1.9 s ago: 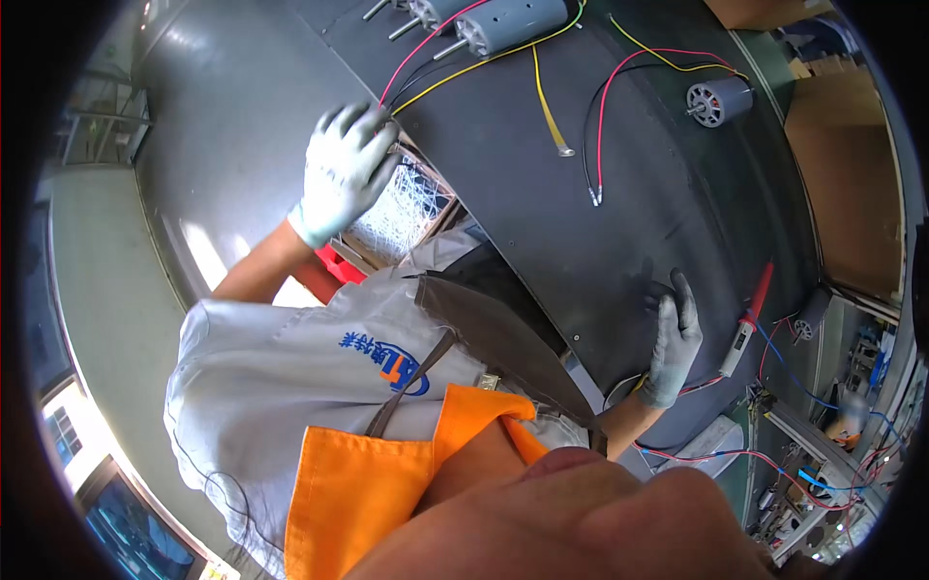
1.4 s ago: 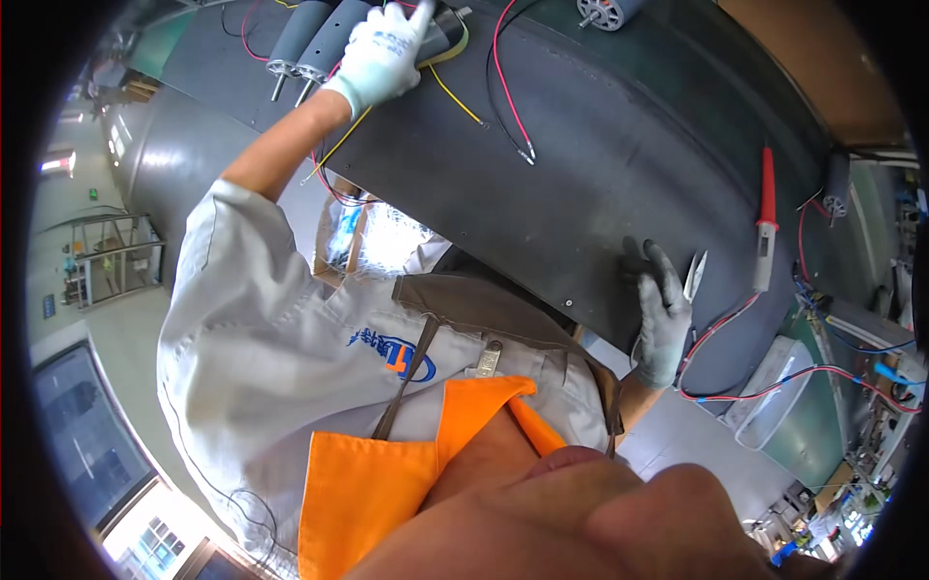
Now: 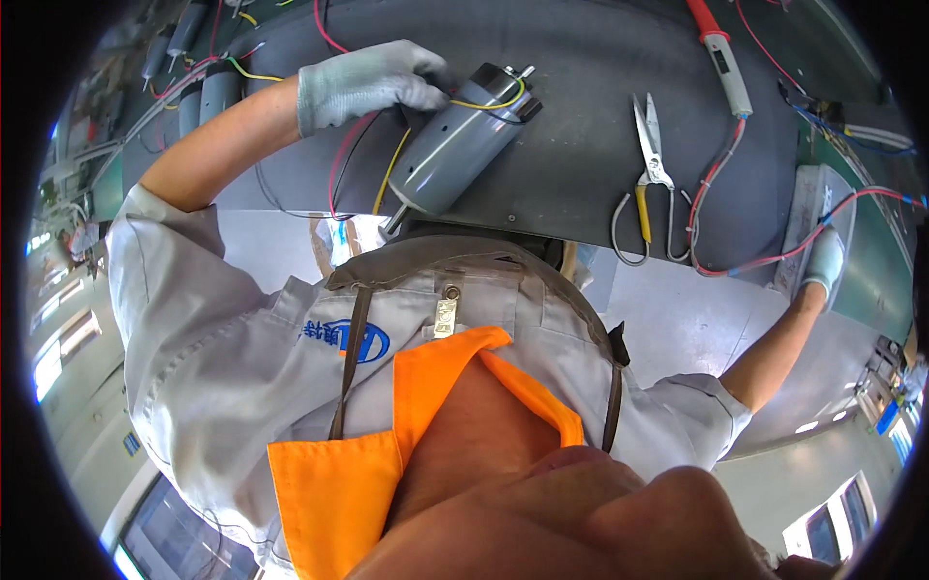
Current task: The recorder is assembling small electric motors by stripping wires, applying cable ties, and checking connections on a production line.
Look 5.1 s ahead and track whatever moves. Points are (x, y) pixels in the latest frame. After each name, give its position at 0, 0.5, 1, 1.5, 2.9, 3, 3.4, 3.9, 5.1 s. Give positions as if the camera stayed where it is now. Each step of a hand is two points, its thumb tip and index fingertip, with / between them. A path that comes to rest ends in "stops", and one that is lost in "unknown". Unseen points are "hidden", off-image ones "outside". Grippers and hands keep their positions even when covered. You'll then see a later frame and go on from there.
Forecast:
grey cylindrical motor with wires: (462, 142) (463, 142) (445, 140) (453, 136) (442, 135) (451, 135) (429, 153) (443, 142) (500, 144)
white cable tie: hidden hidden (504, 148) (585, 111) (526, 173) (508, 204) (454, 105) (455, 61) (533, 117)
left hand: (453, 103)/(446, 99) (441, 110)/(445, 98) (489, 111)/(459, 88) (483, 68)/(474, 88) (413, 60)/(435, 51) (409, 78)/(441, 65) (453, 68)/(431, 98) (460, 65)/(463, 74) (502, 113)/(521, 77)
right hand: (824, 227)/(822, 223) (833, 245)/(837, 230) (534, 101)/(522, 96) (618, 88)/(619, 79) (553, 241)/(542, 221) (577, 261)/(566, 242) (464, 160)/(447, 136) (491, 162)/(483, 106) (567, 112)/(567, 103)

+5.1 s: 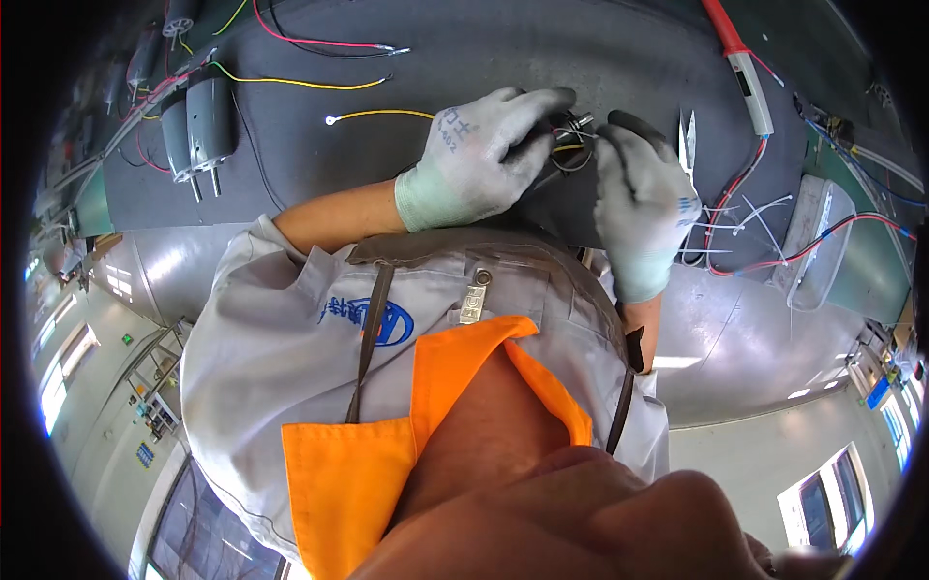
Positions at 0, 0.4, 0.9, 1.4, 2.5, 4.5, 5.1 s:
grey cylindrical motor with wires: (540, 171) (530, 184) (534, 184) (509, 213) (507, 223) hidden hidden
blue test lead with black clip: hidden hidden hidden hidden hidden (808, 117) (588, 150)
white cable tie: (575, 145) (604, 115) (593, 97) (571, 168) (607, 94) hidden hidden
left hand: (541, 137)/(566, 103) (534, 139)/(546, 112) (549, 141)/(562, 130) (497, 157)/(528, 142) (570, 132)/(576, 114) (347, 45)/(369, 25) (501, 121)/(526, 125)
right hand: (608, 143)/(609, 133) (655, 94)/(655, 95) (622, 77)/(629, 95) (605, 117)/(580, 111) (800, 224)/(827, 208) (803, 159)/(811, 151) (585, 162)/(575, 148)

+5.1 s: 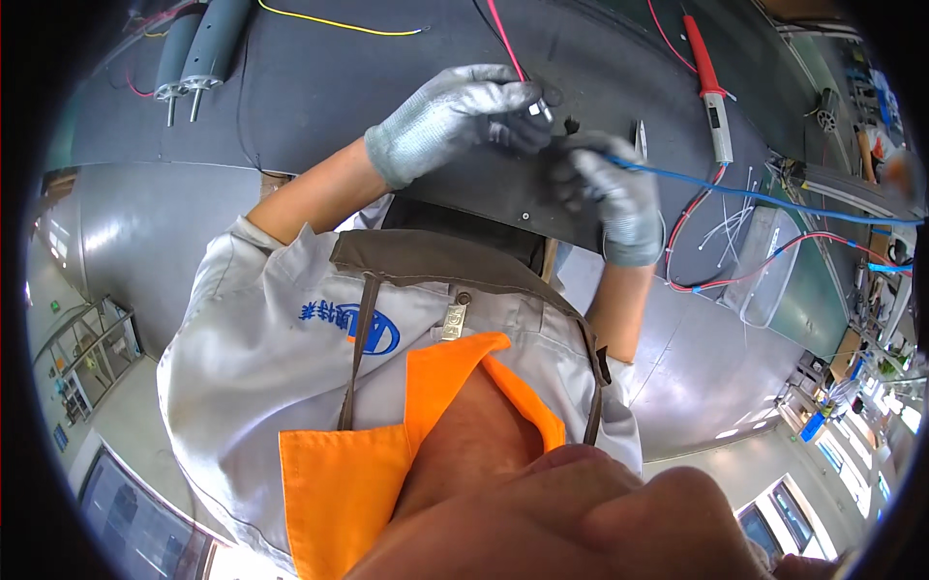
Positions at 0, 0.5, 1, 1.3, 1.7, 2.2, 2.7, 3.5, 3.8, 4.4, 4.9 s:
grey cylindrical motor with wires: hidden hidden hidden hidden hidden hidden hidden (528, 42) (509, 100) (494, 73) (470, 134)
red and grey test probe: (711, 91) (711, 91) (711, 91) (713, 93) (641, 40) (729, 109) (746, 133) stops
blue test lead with black clip: (581, 149) (586, 148) (568, 120) (565, 110) (565, 108) (575, 114) hidden hidden hidden hidden hidden
left hand: (531, 90)/(545, 105) (557, 86)/(559, 91) (548, 88)/(567, 98) (523, 59)/(549, 68) (525, 51)/(554, 60) (541, 54)/(571, 76) outside outside (515, 53)/(522, 12) (522, 17)/(478, 38) (512, 85)/(502, 72)
right hand: (585, 151)/(574, 141) (598, 158)/(594, 102) (582, 141)/(600, 86) (709, 118)/(729, 104) (664, 72)/(668, 47) (718, 134)/(737, 104) (684, 46)/(697, 34) (531, 119)/(537, 59) (557, 64)/(538, 17) (362, 204)/(364, 165) (746, 230)/(754, 221)

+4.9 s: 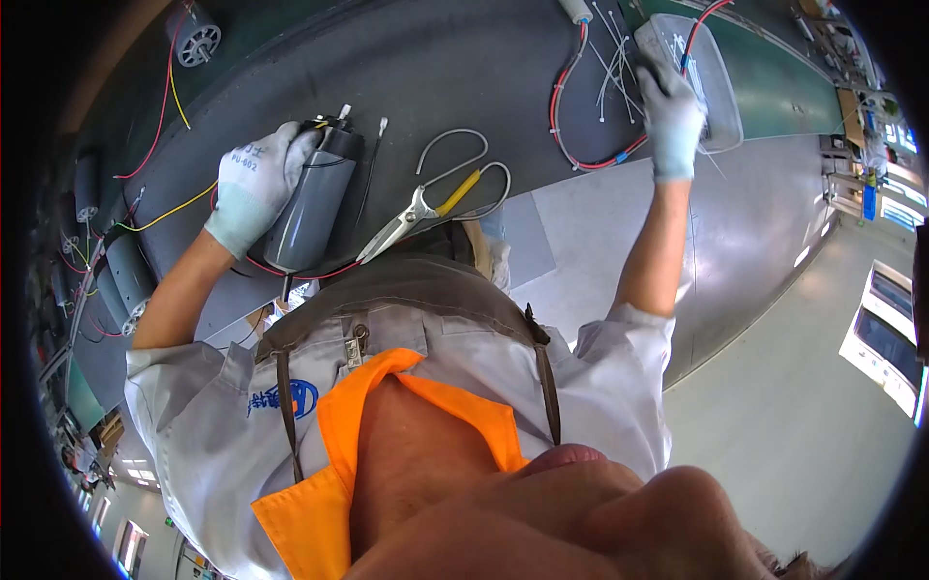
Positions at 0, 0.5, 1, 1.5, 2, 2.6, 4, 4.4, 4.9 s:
grey cylindrical motor with wires: (314, 200) (313, 205) (300, 207) (295, 217) (317, 219) (335, 206) (347, 201) (346, 220) (310, 226)
scissors with yellow grip: (418, 210) (418, 210) (418, 210) (418, 210) (418, 210) (418, 210) (418, 210) (418, 210) (439, 206)
white cable tie: hidden hidden (348, 138) (275, 116) (327, 122) (386, 101) (336, 140) (338, 136) (379, 80)
left hand: (309, 140)/(301, 133) (290, 144)/(285, 139) (277, 141)/(263, 188) (268, 127)/(286, 137) (315, 138)/(319, 130) (325, 149)/(323, 122) (336, 180)/(331, 167) (336, 204)/(345, 163) (362, 133)/(351, 113)
right hand: (641, 69)/(643, 54) (621, 4)/outside (340, 149)/(334, 130) (311, 164)/(293, 141) (325, 118)/(313, 90) (415, 72)/(413, 74) (339, 107)/(323, 111) (269, 81)/(265, 88) (506, 214)/(464, 182)

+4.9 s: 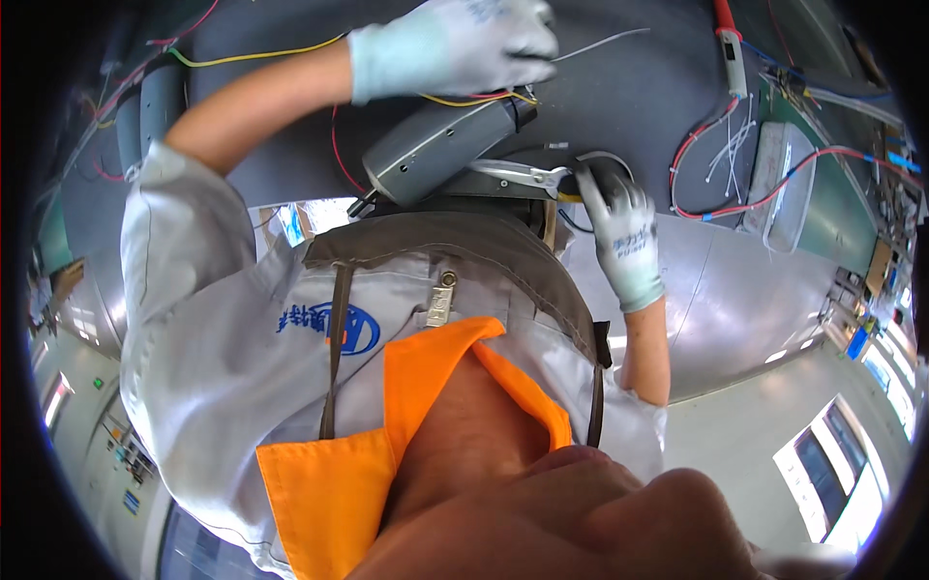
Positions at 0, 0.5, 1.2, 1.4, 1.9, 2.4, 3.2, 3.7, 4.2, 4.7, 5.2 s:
grey cylindrical motor with wires: (443, 145) (442, 144) (442, 144) (442, 144) (469, 138) hidden hidden hidden hidden outside outside
scissors with yellow grip: (550, 180) (628, 205) (590, 146) (566, 147) (595, 150) (685, 103) stops
red and grey test probe: (727, 35) (727, 35) (727, 35) (727, 35) (727, 35) (727, 35) (727, 35) (727, 35) (727, 35) (694, 7) outside
blue test lead with black clip: hidden hidden hidden hidden hidden (758, 46) (571, 118) (577, 94) (568, 88) (544, 70) (551, 71)
white cable tie: (588, 48) (558, 38) (323, 105) hidden hidden hidden hidden hidden hidden hidden hidden
left hand: (548, 85)/(537, 58) (591, 15)/(576, 18) (401, 36)/(435, 23) (402, 124)/(421, 12) (454, 183)/(434, 85) outside (511, 45)/(533, 57) (539, 32)/(560, 40) (542, 50)/(568, 57) (486, 33)/(512, 33) (489, 26)/(522, 28)
right hand: (599, 213)/(580, 169) (638, 205)/(600, 150) (572, 181)/(601, 121) (550, 195)/(586, 125) (574, 173)/(616, 129) (757, 81)/(789, 82) (576, 156)/(569, 131) (603, 124)/(598, 101) (590, 108)/(589, 86) (702, 40)/(714, 19) outside

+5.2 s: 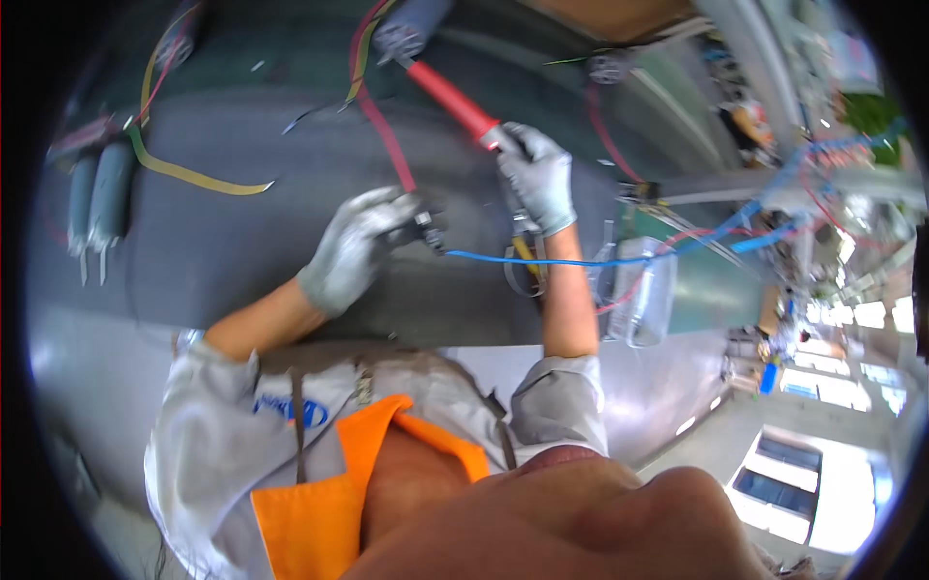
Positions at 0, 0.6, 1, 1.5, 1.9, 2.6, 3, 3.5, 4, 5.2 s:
grey cylindrical motor with wires: (112, 190) (142, 206) (166, 218) (195, 232) (191, 265) (256, 324) (240, 284) (243, 302) (313, 257) (328, 255)
grey cylindrical motor with wires: (81, 203) (81, 203) (81, 203) (81, 203) (122, 203) (132, 154) (146, 171) (151, 204) stops
red and grey test probe: (479, 126) (558, 173) (570, 167) (570, 167) (570, 167) (570, 167) (570, 167) (570, 167) (570, 167) hidden
blue test lead with black clip: (433, 236) (483, 249) hidden hidden hidden hidden hidden hidden hidden hidden
left hand: (387, 197)/(412, 197) (366, 110)/(352, 127) (124, 197)/(93, 157) (215, 243)/(170, 178) (117, 174)/(79, 208) (135, 154)/(147, 81) (163, 157)/(137, 103) (228, 287)/(180, 248) (301, 231)/(300, 210) (336, 190)/(325, 184)
right hand: (509, 157)/(512, 131) (564, 223)/(516, 211) (432, 230)/(426, 211) (254, 213)/(265, 156) (152, 251)/(161, 209) (207, 337)/(192, 327) (225, 408)/(214, 402) (260, 282)/(266, 246) (330, 255)/(311, 241) (618, 210)/(606, 205)

